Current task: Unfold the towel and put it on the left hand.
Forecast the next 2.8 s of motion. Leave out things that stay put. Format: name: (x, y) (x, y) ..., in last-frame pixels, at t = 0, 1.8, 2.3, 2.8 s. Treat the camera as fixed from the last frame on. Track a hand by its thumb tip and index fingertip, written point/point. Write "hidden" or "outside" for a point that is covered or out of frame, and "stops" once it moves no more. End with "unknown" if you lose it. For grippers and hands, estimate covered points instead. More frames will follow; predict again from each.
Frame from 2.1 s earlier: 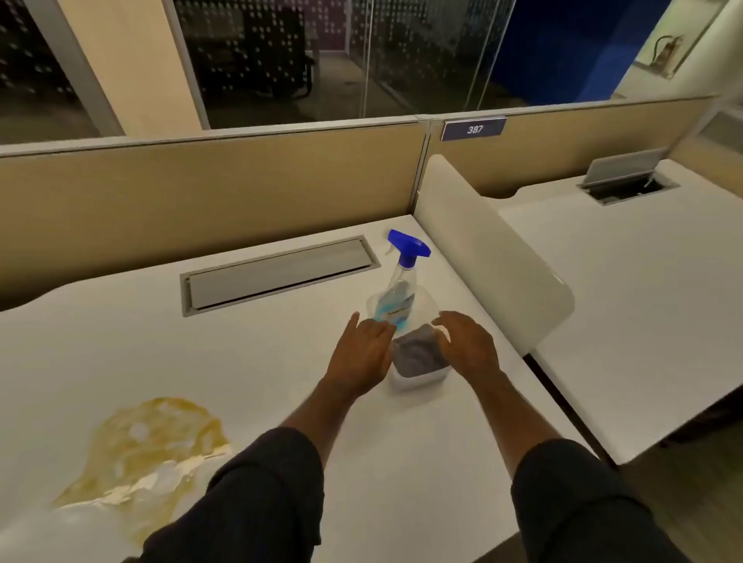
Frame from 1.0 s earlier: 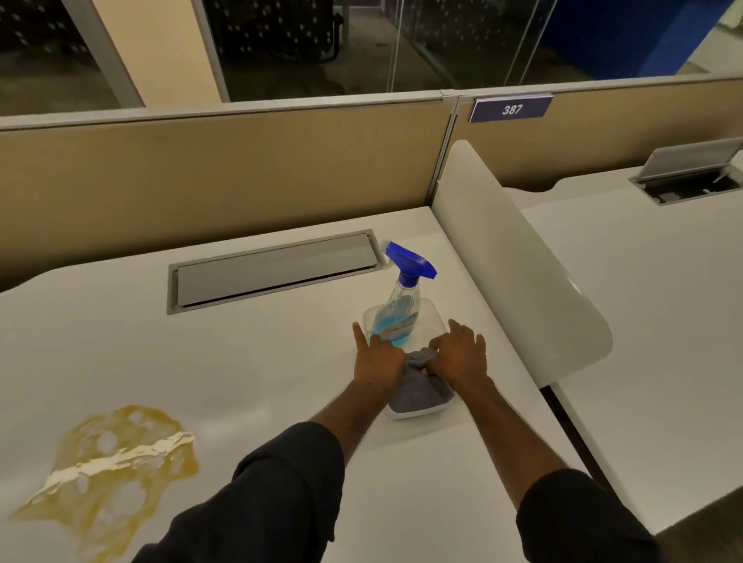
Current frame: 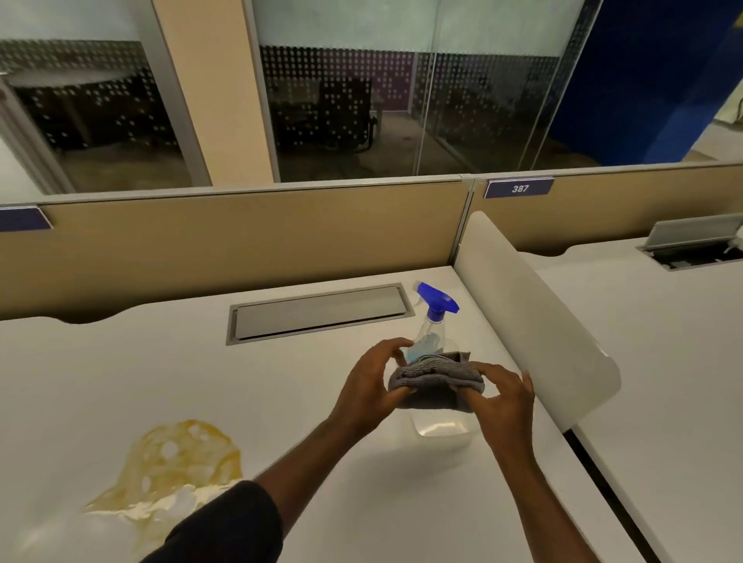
gray microfiber towel: (437, 382) hidden outside (53, 458)

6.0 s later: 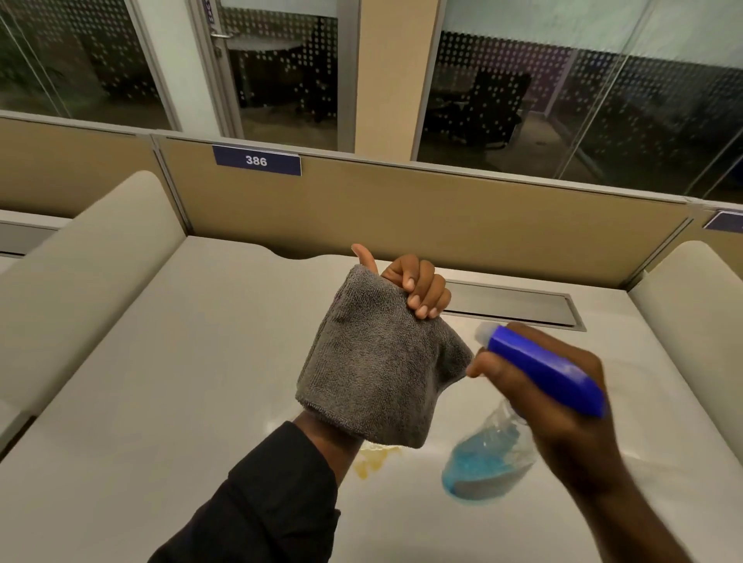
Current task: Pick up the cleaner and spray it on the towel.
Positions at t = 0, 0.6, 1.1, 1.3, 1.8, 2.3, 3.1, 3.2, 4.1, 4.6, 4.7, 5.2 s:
gray microfiber towel: (378, 360) (310, 360) (304, 352) (308, 347) (324, 349) (316, 340) (338, 342) (341, 339) (394, 316) (408, 311) (406, 312) (396, 323)
spray cleaner bottle with blue nozzle: (509, 430) (406, 459) (440, 487) (469, 479) (430, 455) (449, 486) (459, 426) (471, 428) (555, 352) (548, 317) (545, 315) (541, 314)
left hand: (364, 233)/(452, 277) (320, 225)/(366, 289) (301, 215)/(344, 272) (305, 213)/(350, 270) (323, 226)/(370, 281) (309, 217)/(354, 267) (341, 219)/(386, 274) (342, 222)/(385, 271) (390, 229)/(433, 260) (405, 235)/(446, 264) (404, 236)/(444, 266) (395, 245)/(434, 275)
right hand: (440, 320)/(440, 328) (359, 382)/(384, 397) (397, 429)/(415, 436) (439, 411)/(445, 422) (382, 399)/(403, 415) (401, 426)/(417, 439) (415, 373)/(426, 383) (431, 375)/(439, 384) (548, 311)/(544, 316) (552, 278)/(550, 278) (551, 277)/(549, 276) (541, 285)/(545, 280)

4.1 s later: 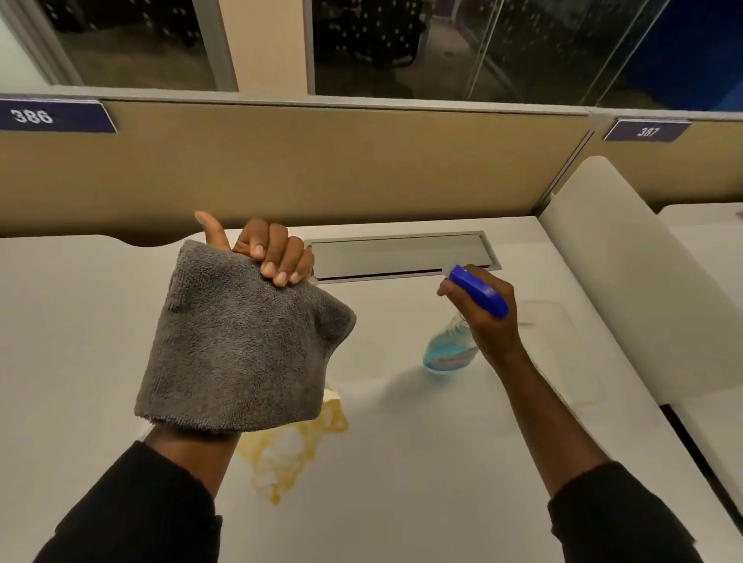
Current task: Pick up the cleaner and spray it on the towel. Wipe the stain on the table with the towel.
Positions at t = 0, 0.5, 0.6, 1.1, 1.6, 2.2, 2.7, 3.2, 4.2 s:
gray microfiber towel: (238, 342) (265, 325) (264, 326) (255, 341) (207, 376) (167, 529) (219, 529) (292, 472) (331, 368)
spray cleaner bottle with blue nozzle: (461, 327) (455, 278) stops
left hand: (216, 210)/(273, 256) (251, 211)/(305, 251) (251, 213)/(304, 253) (244, 226)/(294, 266) (209, 226)/(263, 289) (127, 306)/(171, 379) (235, 486)/(231, 465) (278, 498)/(272, 473) (179, 448)/(159, 409)
right hand: (446, 283)/(445, 287) (455, 230)/(452, 231) (454, 228)/(452, 227) (445, 239)/(450, 230) (487, 332)/(500, 312) outside/(143, 467) (269, 459)/(249, 454) (319, 434)/(280, 458) (331, 410)/(331, 383)

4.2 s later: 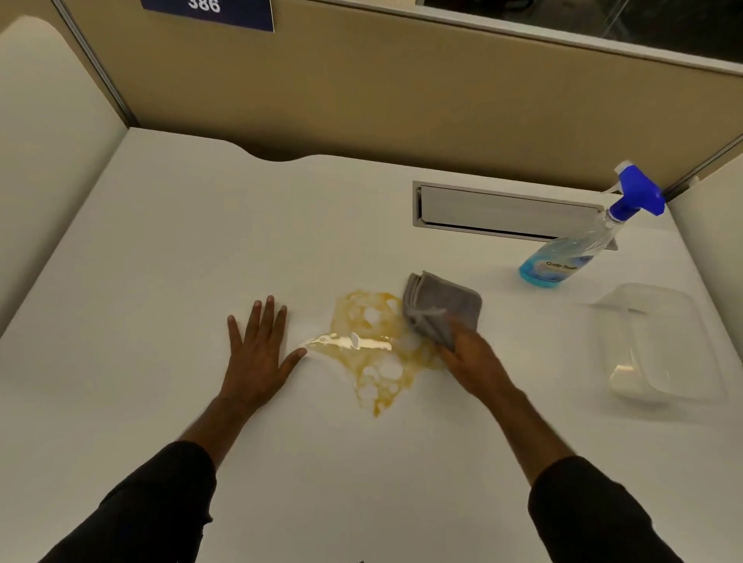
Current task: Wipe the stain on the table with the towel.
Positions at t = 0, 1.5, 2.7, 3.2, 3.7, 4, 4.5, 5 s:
gray microfiber towel: (442, 309) (457, 328) (453, 359) (406, 387) (377, 331) (416, 372) (394, 354) (349, 396)
right hand: (438, 348)/(438, 323) (430, 314)/(452, 288) (430, 360)/(434, 323) (378, 403)/(371, 358) (343, 339)/(342, 302) (391, 384)/(383, 343) (368, 367)/(362, 326) (313, 418)/(300, 370)

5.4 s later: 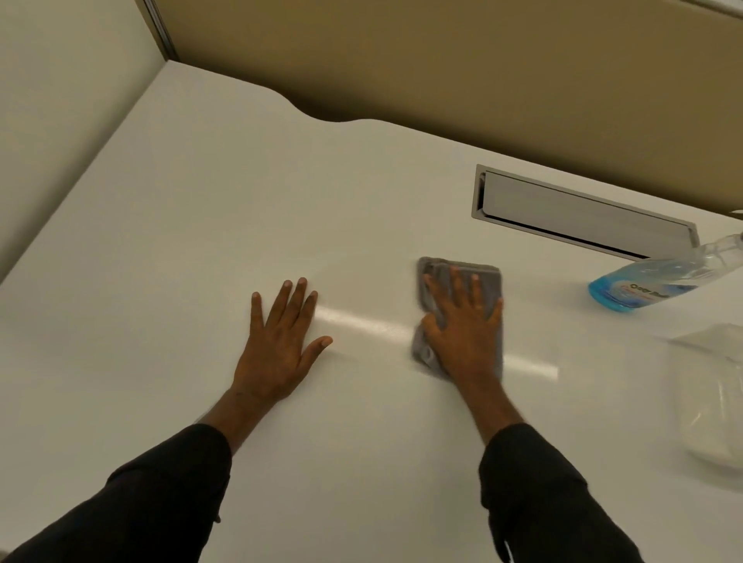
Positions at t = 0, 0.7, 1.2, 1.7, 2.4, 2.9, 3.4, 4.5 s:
gray microfiber towel: (460, 319) (424, 328) (369, 385) (456, 344) (376, 272) (472, 391) (406, 300) (400, 269)
left hand: (325, 335)/(311, 294) (312, 334)/(311, 295) (278, 320)/(272, 277) (275, 318)/(272, 278) stops
right hand: (430, 320)/(435, 278) (390, 325)/(395, 285) (329, 402)/(316, 353) (429, 346)/(427, 306) (344, 272)/(344, 239) (439, 393)/(442, 347) (373, 300)/(373, 263) (366, 271)/(361, 235)

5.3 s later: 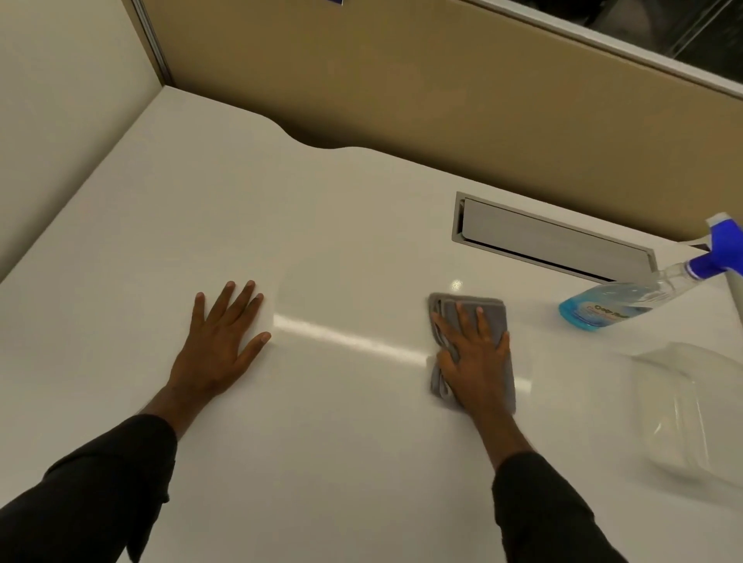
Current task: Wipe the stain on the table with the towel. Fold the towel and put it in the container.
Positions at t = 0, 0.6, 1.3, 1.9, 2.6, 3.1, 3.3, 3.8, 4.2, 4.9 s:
gray microfiber towel: (471, 352) (446, 409) (386, 385) (396, 408) (393, 393) (405, 447) (416, 466) (439, 485) (509, 499) (457, 523)
left hand: (262, 333)/(257, 295) (262, 334)/(257, 295) (263, 334)/(257, 295) (264, 335)/(256, 294) (372, 439)/(404, 462) (291, 361)/(381, 377) (324, 370)/(398, 386) (409, 483)/(413, 422) (438, 488)/(468, 450) (442, 498)/(453, 427)
right hand: (445, 350)/(444, 314) (422, 430)/(406, 378) (356, 408)/(335, 364) (424, 352)/(428, 336) (406, 369)/(414, 363) (490, 490)/(489, 480) (518, 460)/(475, 439) (507, 484)/(490, 442) (586, 494)/(590, 460) (524, 467)/(519, 479)

